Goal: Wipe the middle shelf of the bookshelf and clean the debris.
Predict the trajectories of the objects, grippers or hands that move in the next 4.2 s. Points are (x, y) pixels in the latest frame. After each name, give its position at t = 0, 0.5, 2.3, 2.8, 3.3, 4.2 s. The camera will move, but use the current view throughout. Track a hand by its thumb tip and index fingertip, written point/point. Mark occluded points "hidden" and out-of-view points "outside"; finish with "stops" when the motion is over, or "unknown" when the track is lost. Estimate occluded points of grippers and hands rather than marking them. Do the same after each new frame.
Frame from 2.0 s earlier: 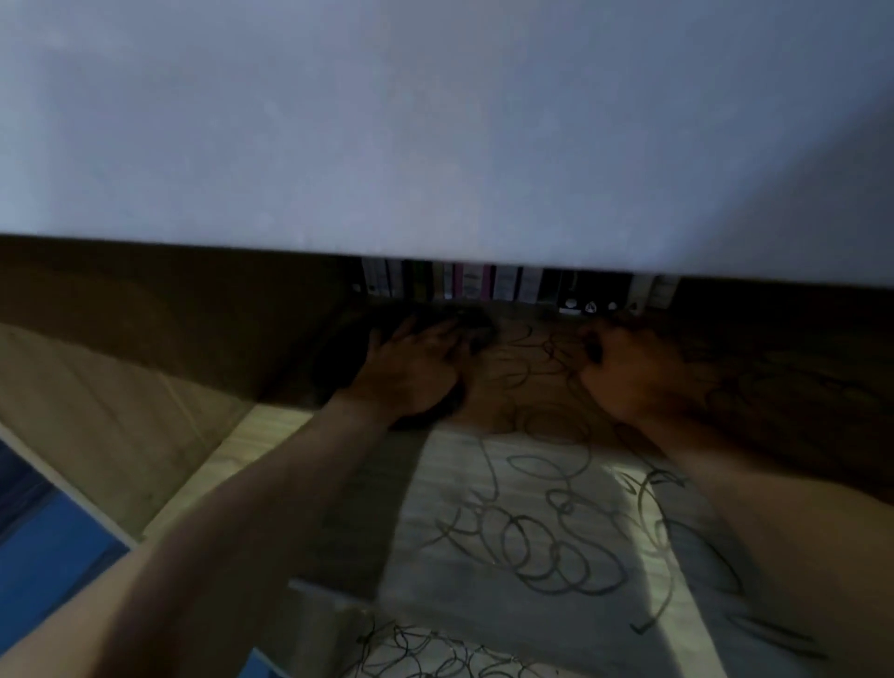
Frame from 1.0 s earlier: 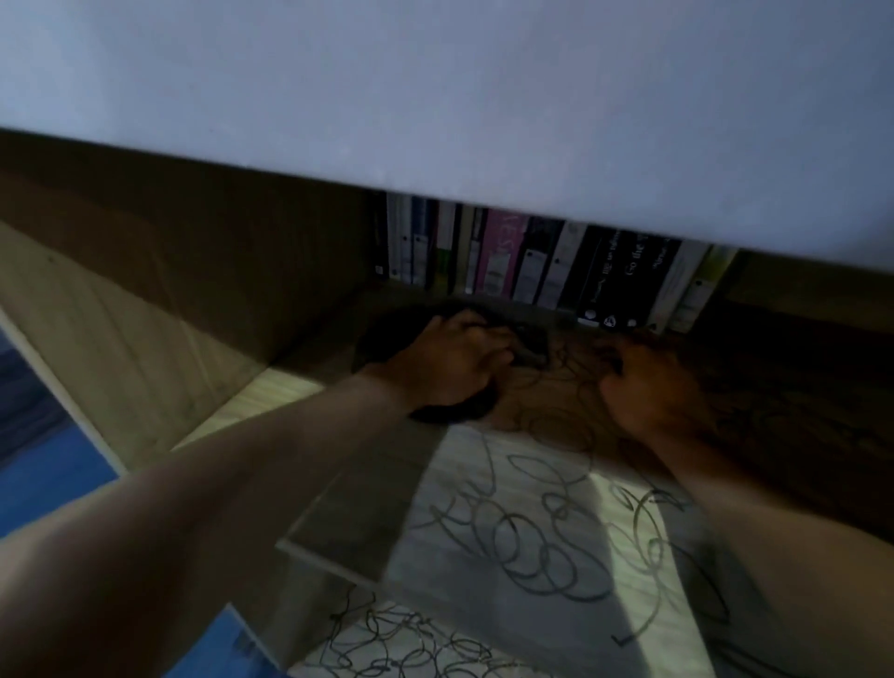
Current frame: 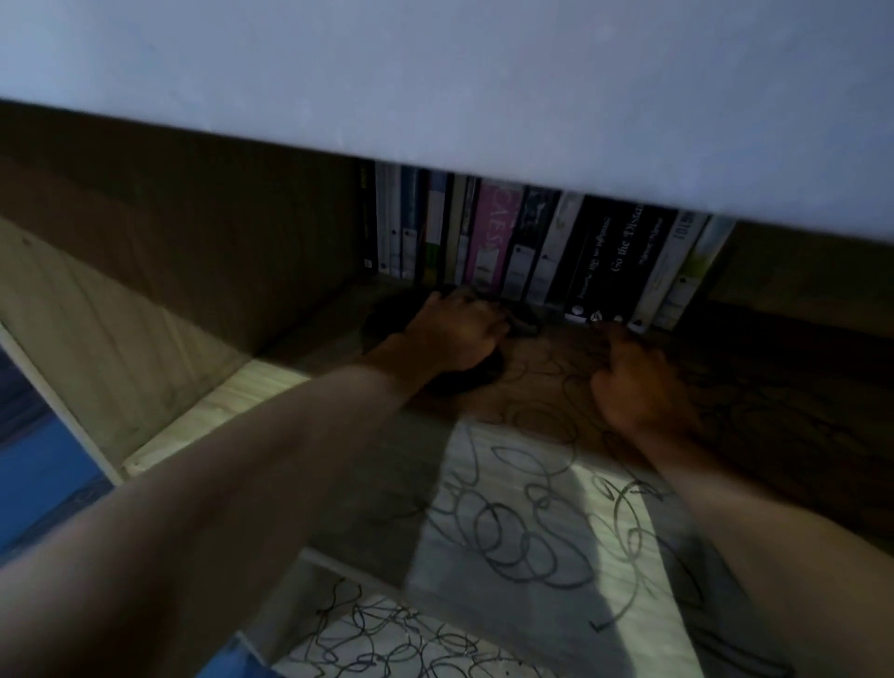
dark gray cleaning cloth: (444, 338) (481, 378) hidden (596, 321) (571, 330) (498, 370)
left hand: (501, 318)/(504, 303) (541, 358)/(551, 344) unknown
right hand: (606, 368)/(603, 315) (602, 368)/(600, 316) (540, 325)/(562, 294) (526, 314)/(547, 284) (533, 325)/(536, 319) (442, 367)/(426, 344)

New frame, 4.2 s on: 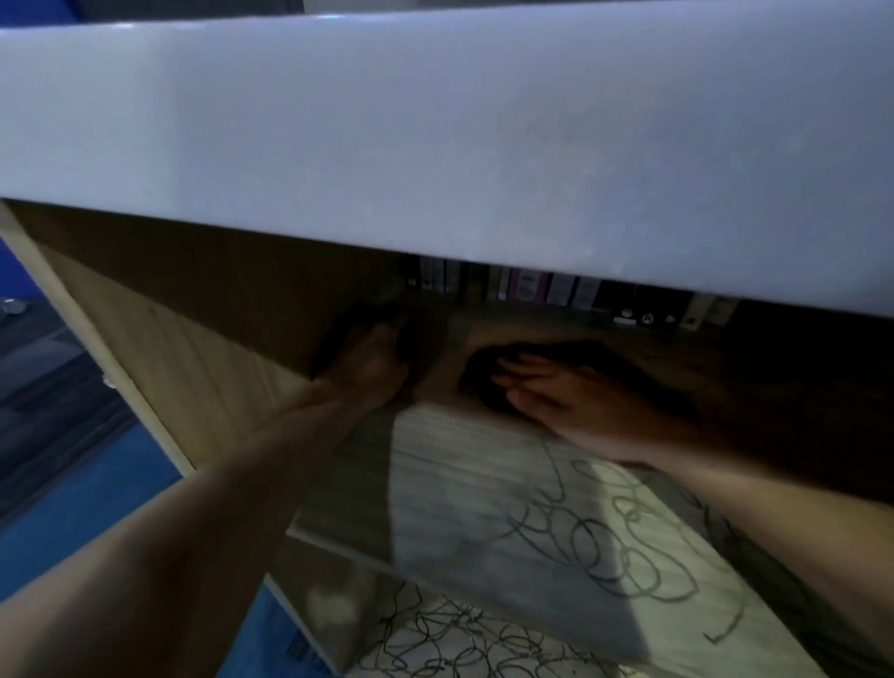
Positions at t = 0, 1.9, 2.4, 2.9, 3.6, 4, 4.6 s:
dark gray cleaning cloth: (562, 383) hidden hidden (682, 419) (658, 425) (642, 407) (579, 445)

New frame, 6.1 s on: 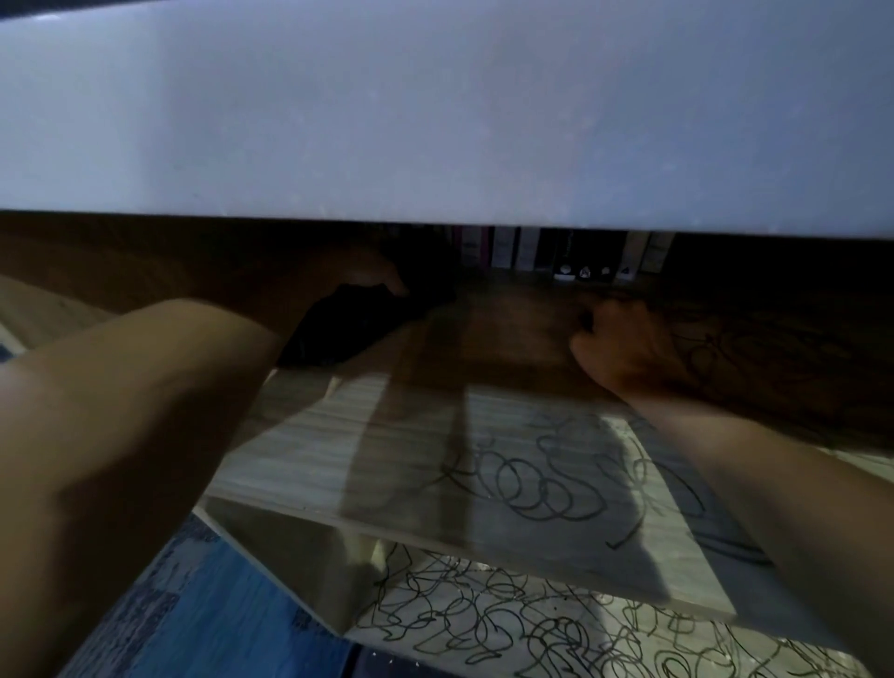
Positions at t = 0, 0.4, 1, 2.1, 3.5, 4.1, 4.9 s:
dark gray cleaning cloth: hidden (416, 307) (506, 350) (476, 374) (535, 320) (430, 366) (415, 447)
right hand: (580, 336)/(573, 315) (581, 331)/(566, 306) (626, 323)/(623, 306) (634, 334)/(633, 305) (643, 317)/(643, 299) (629, 334)/(635, 301) (621, 342)/(628, 324)

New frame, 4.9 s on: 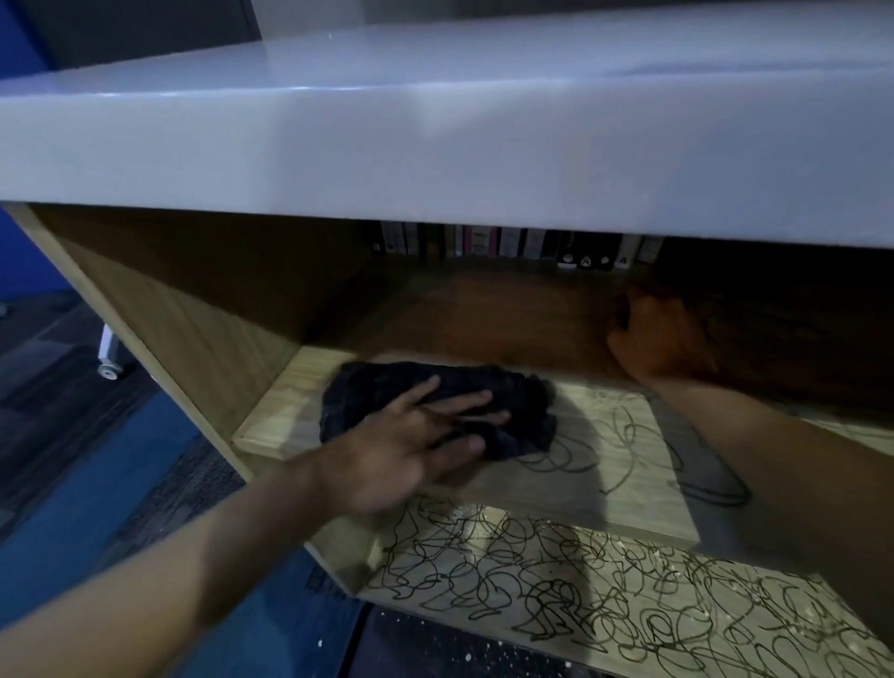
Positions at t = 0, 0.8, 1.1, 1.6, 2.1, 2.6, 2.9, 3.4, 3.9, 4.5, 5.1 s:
dark gray cleaning cloth: (437, 411) (404, 374) (426, 425) (419, 369) (405, 400) (399, 427) (393, 442) (358, 363) (352, 354) (408, 499) (411, 469)
left hand: (486, 437)/(511, 417) (457, 386)/(486, 360) (480, 461)/(507, 428) (483, 380)/(493, 352) (466, 429)/(488, 397) (443, 459)/(479, 422) (448, 486)/(480, 447) (433, 361)/(434, 352) (374, 321)/(381, 309) (445, 475)/(450, 424) (445, 432)/(437, 385)
right hand: (617, 325)/(625, 309) (620, 333)/(624, 311) (621, 335)/(623, 310) (603, 339)/(597, 319) (587, 360)/(576, 329) (580, 365)/(579, 337) (581, 367)/(586, 342) (575, 364)/(599, 344) (571, 362)/(586, 335) (566, 366)/(586, 342) (574, 365)/(583, 340)

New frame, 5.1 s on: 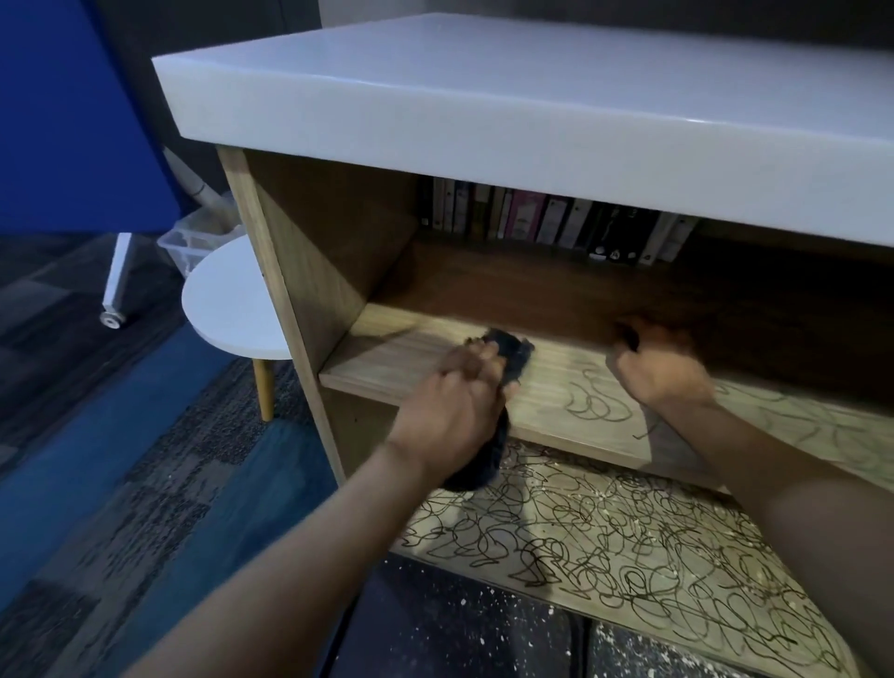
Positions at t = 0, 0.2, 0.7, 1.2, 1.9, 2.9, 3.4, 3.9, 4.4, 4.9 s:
dark gray cleaning cloth: (478, 410) (495, 419) (507, 351) (558, 410) (585, 437) (546, 391) (529, 371) (527, 419) (581, 465) (529, 420)
left hand: (514, 380)/(500, 344) (535, 394)/(520, 358) (544, 331)/(535, 322) (617, 396)/(621, 381) (642, 432)/(653, 413) unknown
right hand: (610, 339)/(616, 320) (612, 340)/(617, 320) (647, 326)/(650, 312) (649, 330)/(645, 323) (658, 336)/(641, 319) (651, 335)/(642, 316) (652, 331)/(642, 314) (657, 331)/(643, 317) (655, 330)/(644, 321) (653, 337)/(641, 320)

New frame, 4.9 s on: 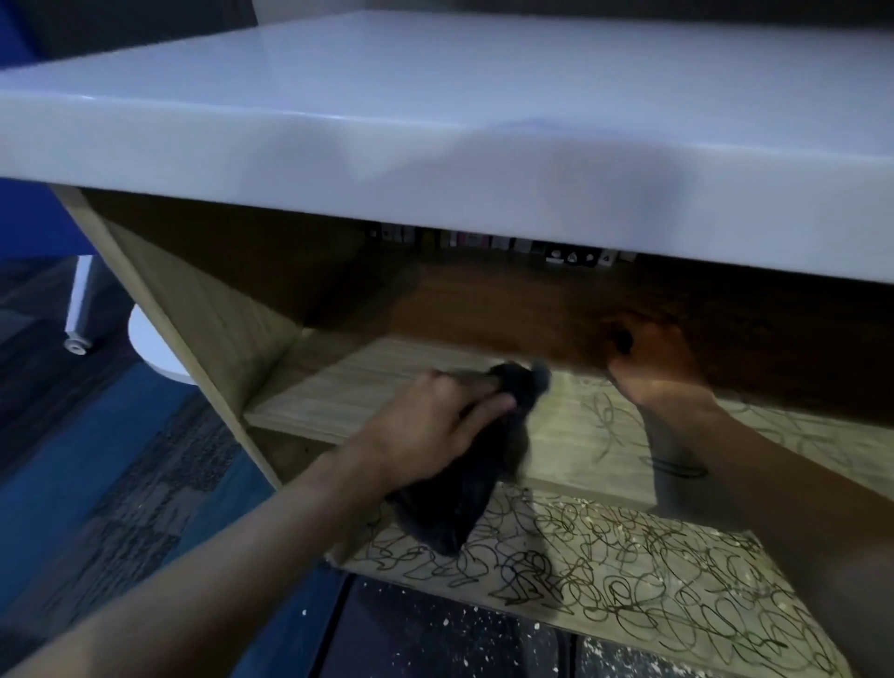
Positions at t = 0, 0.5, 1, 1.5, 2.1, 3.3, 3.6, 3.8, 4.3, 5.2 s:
dark gray cleaning cloth: (464, 454) (383, 368) (468, 385) (434, 330) (411, 354) (343, 437) (395, 293) (373, 333) (435, 427) (536, 416)
left hand: (508, 396)/(503, 405) (357, 283)/(354, 274) (349, 320)/(341, 308) (308, 337)/(318, 303) (270, 378)/(272, 366) (170, 236)/(167, 219) (168, 238)/(175, 232) (167, 239)/(163, 236) (410, 357)/(376, 317) (608, 421)/(624, 401)
right hand: (606, 346)/(595, 328) (601, 339)/(594, 321) (400, 361)/(410, 324) (376, 310)/(375, 286) (353, 338)/(356, 311) (270, 413)/(259, 372) (354, 279)/(357, 261) (323, 313)/(323, 290) (522, 320)/(502, 288) (666, 336)/(657, 312)

